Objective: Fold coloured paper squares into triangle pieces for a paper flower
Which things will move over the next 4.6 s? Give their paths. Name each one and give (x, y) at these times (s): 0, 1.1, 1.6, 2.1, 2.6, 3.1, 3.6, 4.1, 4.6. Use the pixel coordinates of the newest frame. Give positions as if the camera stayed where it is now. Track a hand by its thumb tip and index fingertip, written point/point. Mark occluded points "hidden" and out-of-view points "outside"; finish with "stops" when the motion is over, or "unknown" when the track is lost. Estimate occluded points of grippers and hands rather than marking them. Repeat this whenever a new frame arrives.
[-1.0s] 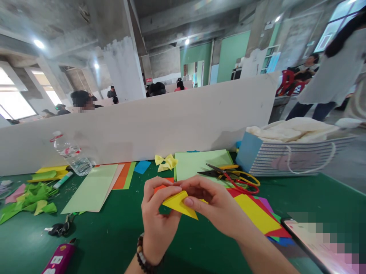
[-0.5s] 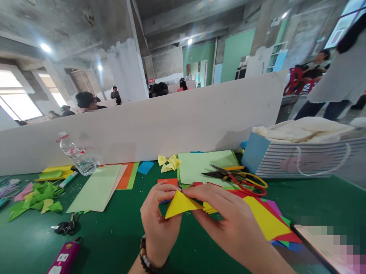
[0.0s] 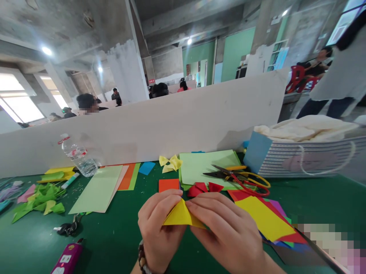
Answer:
yellow folded paper triangle: (182, 215) (180, 211) (187, 222) (185, 216) (184, 218) (183, 222) (183, 222) (183, 218) (183, 202)
left hand: (187, 211)/(183, 201) (182, 203)/(181, 196) (197, 213)/(187, 210) (195, 211)/(187, 209) (193, 215)/(188, 213) (195, 219)/(191, 217) (196, 218)/(190, 213) (192, 211)/(185, 206) (187, 200)/(184, 187)
right hand: (193, 215)/(186, 211) (195, 207)/(185, 201) (195, 210)/(191, 213) (197, 205)/(191, 211) (199, 213)/(191, 214) (196, 219)/(192, 222) (196, 214)/(190, 217) (193, 210)/(187, 210) (195, 200)/(192, 201)

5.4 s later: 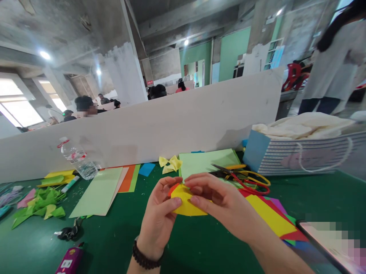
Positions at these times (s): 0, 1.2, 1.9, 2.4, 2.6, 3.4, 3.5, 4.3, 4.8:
yellow folded paper triangle: (186, 202) (179, 200) (180, 199) (181, 201) (180, 198) (186, 195) (186, 193) (185, 191) (185, 190)
left hand: (181, 198)/(175, 181) (183, 204)/(174, 180) (187, 203)/(176, 181) (181, 196)/(176, 183) (175, 190)/(173, 181) (175, 187)/(173, 180) (175, 187)/(171, 178) (182, 191)/(174, 179) (183, 191)/(176, 179)
right hand: (189, 196)/(185, 190) (186, 206)/(183, 199) (186, 205)/(184, 199) (187, 201)/(182, 194) (189, 197)/(184, 188) (201, 172)/(189, 169) (197, 178)/(187, 173) (189, 191)/(182, 178) (187, 193)/(181, 181)

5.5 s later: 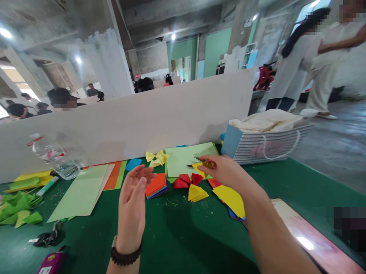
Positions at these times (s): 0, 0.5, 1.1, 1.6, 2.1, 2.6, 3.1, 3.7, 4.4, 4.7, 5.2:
yellow folded paper triangle: (200, 169) (191, 189) (198, 189) stops
orange paper square: (157, 183) (157, 183) (156, 181) (158, 177) (162, 173) (173, 234) (197, 254) outside outside outside outside
left hand: (143, 176)/(144, 167) (139, 177)/(143, 171) (158, 192)/(155, 182) (157, 188)/(159, 184) (153, 178)/(154, 177) (160, 259)/(170, 256) outside/(191, 270) outside outside outside outside
right hand: (198, 166)/(199, 159) (193, 191)/(189, 185) (221, 179)/(214, 175) (180, 228)/(176, 230) (182, 223)/(179, 224) (198, 227)/(188, 216) outside outside outside outside outside

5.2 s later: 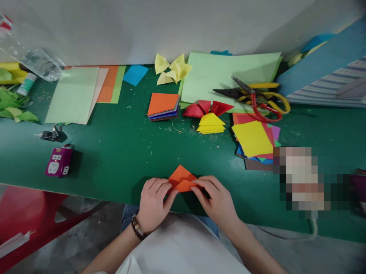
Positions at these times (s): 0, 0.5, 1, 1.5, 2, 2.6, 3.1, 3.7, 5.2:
left hand: (176, 190)/(174, 189) (177, 184)/(184, 177) (178, 184)/(185, 176) (177, 183)/(184, 176) (177, 183)/(183, 179) (177, 184)/(183, 178) (178, 182)/(183, 179) (180, 182)/(184, 178) (171, 178)/(181, 179)
right hand: (194, 186)/(192, 184) (192, 177)/(187, 172) (191, 176)/(186, 170) (191, 176)/(186, 170) (192, 176)/(186, 169) (191, 175)/(186, 169) (190, 175)/(187, 169) (195, 181)/(193, 178) (174, 189)/(176, 193)

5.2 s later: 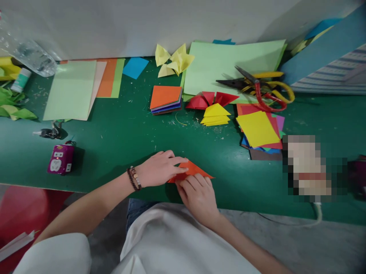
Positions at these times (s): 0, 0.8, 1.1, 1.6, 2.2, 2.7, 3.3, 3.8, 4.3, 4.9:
left hand: (176, 172)/(186, 172) (176, 171)/(186, 172) (176, 171)/(186, 172) (182, 183)/(184, 169) (189, 186)/(185, 169) (189, 185)/(185, 169) (190, 185)/(186, 169) (188, 185)/(185, 169) (190, 188)/(186, 169) (193, 193)/(187, 170)
right hand: (180, 181)/(181, 186) (172, 184)/(172, 188) (173, 181)/(174, 185) (206, 182)/(199, 179) (200, 167)/(199, 169) (204, 157)/(203, 158) (206, 149)/(205, 148) (199, 163)/(198, 166) (202, 161)/(200, 163) (199, 179)/(197, 181)

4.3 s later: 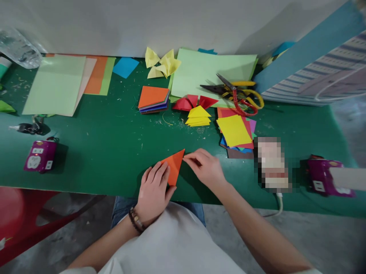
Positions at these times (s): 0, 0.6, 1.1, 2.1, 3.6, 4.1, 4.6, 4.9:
left hand: (173, 185)/(171, 168) (176, 190)/(171, 168) (156, 177)/(165, 165) (160, 175)/(169, 177) (169, 183)/(174, 174) stops
right hand: (185, 160)/(184, 162) (181, 177)/(180, 179) (192, 165)/(188, 158) (188, 186)/(181, 180) (181, 162)/(180, 161) (181, 162)/(181, 161) (181, 162)/(181, 160) (181, 161)/(181, 157)

